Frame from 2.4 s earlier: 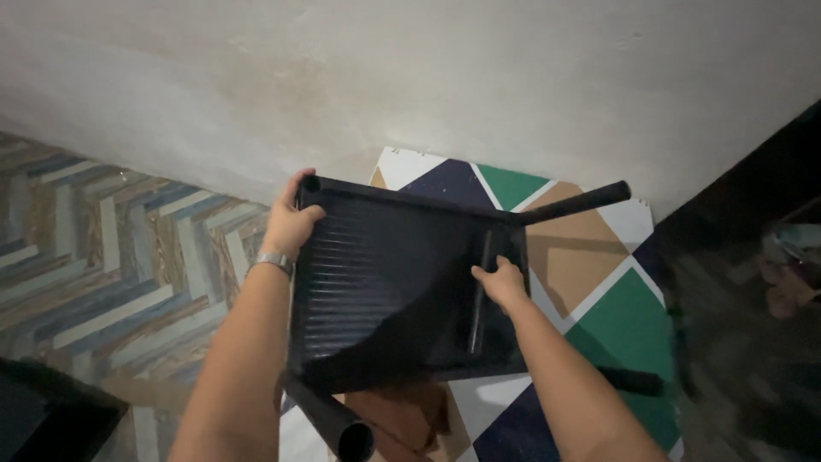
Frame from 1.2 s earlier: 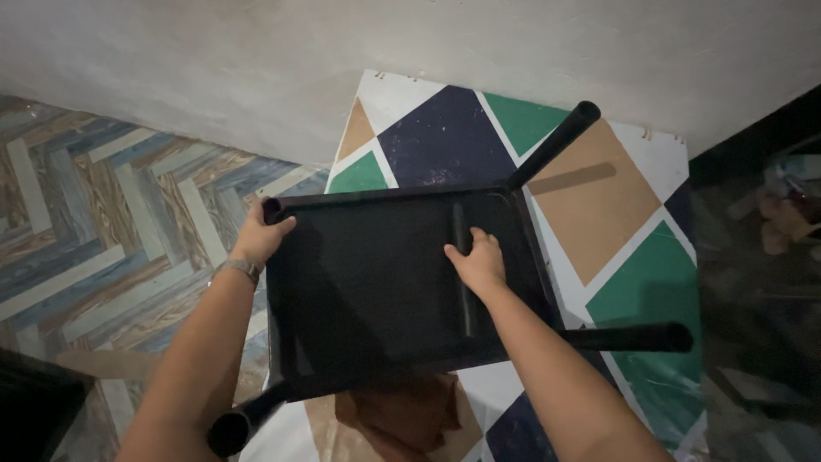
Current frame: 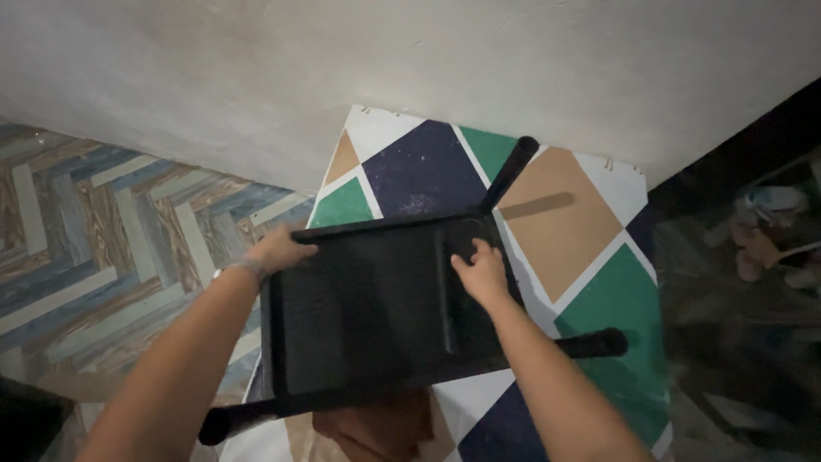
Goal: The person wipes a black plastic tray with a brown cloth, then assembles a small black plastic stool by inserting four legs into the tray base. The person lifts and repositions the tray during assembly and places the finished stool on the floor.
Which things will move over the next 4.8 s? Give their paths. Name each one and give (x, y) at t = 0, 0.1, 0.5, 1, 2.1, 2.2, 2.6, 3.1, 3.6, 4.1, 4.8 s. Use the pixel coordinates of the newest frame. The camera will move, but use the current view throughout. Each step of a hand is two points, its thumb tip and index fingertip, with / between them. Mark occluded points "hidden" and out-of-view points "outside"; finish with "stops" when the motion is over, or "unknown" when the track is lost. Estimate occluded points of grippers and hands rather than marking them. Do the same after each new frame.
black plastic leg tube: (239, 418) (248, 415) (225, 429) (214, 431) stops
left hand: (314, 250)/(310, 240) (336, 249)/(323, 227) (453, 292)/(433, 247) (484, 317)/(476, 251) (479, 320)/(486, 246) stops
right hand: (455, 258)/(477, 240) (463, 247)/(486, 228) (502, 187)/(535, 174) (506, 149)/(517, 147) (495, 136)/(504, 146) (499, 138)/(507, 147) (494, 134)/(505, 145) (495, 134)/(504, 149) (496, 137)/(506, 144) (498, 146)/(506, 141) (493, 133)/(508, 136)

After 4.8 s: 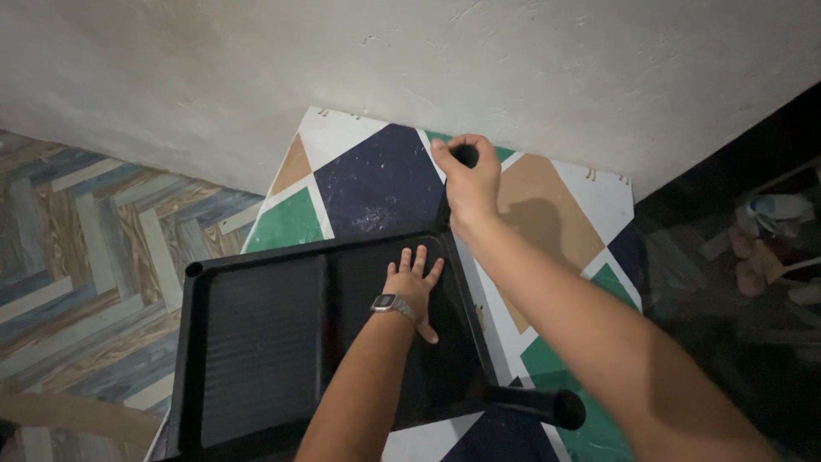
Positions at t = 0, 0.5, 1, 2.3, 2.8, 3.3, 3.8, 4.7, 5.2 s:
black plastic leg tube: (455, 186) (456, 185) (456, 186) (470, 193) (409, 228) (334, 280) (264, 349) (214, 390) (145, 391)
left hand: (432, 343)/(442, 260) (433, 343)/(441, 258) (433, 345)/(440, 261) (437, 338)/(424, 254) (415, 289)/(391, 262) (345, 332)/(323, 315) (300, 381)/(274, 382) (253, 420)/(233, 403) outside
right hand: (434, 143)/(453, 146) (448, 170)/(453, 156) (434, 152)/(451, 152) (473, 163)/(477, 133) (397, 172)/(403, 146) (349, 210)/(373, 168) (320, 253)/(340, 218) (234, 311)/(250, 274) (108, 430)/(71, 393)

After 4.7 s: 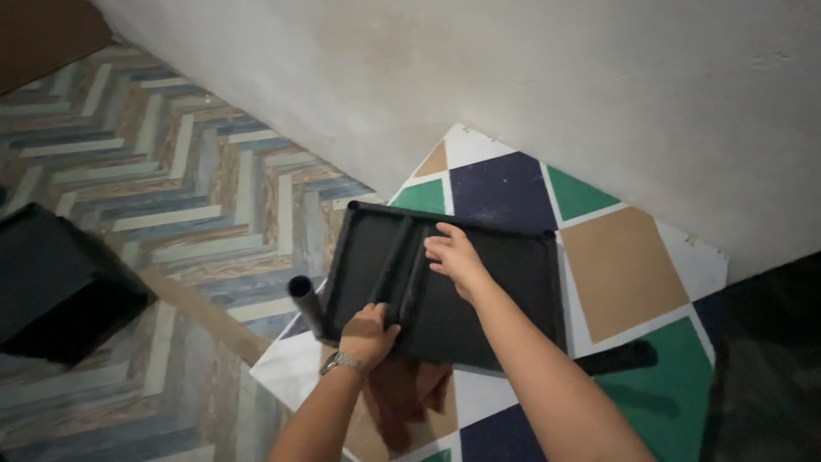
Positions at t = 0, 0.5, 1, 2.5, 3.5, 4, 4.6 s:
black plastic leg tube: (412, 276) (378, 254) stops
black plastic leg tube: (310, 308) (310, 308) (309, 293) (299, 291) (302, 283) (303, 287) (300, 290)
left hand: (396, 328)/(386, 311) (331, 343)/(324, 341) (334, 325)/(318, 298) stops
right hand: (428, 241)/(437, 226) (334, 276)/(322, 245) (297, 296)/(291, 280) (271, 273)/(285, 280) (274, 259)/(289, 262) (277, 261)/(288, 271) (264, 270)/(293, 259)

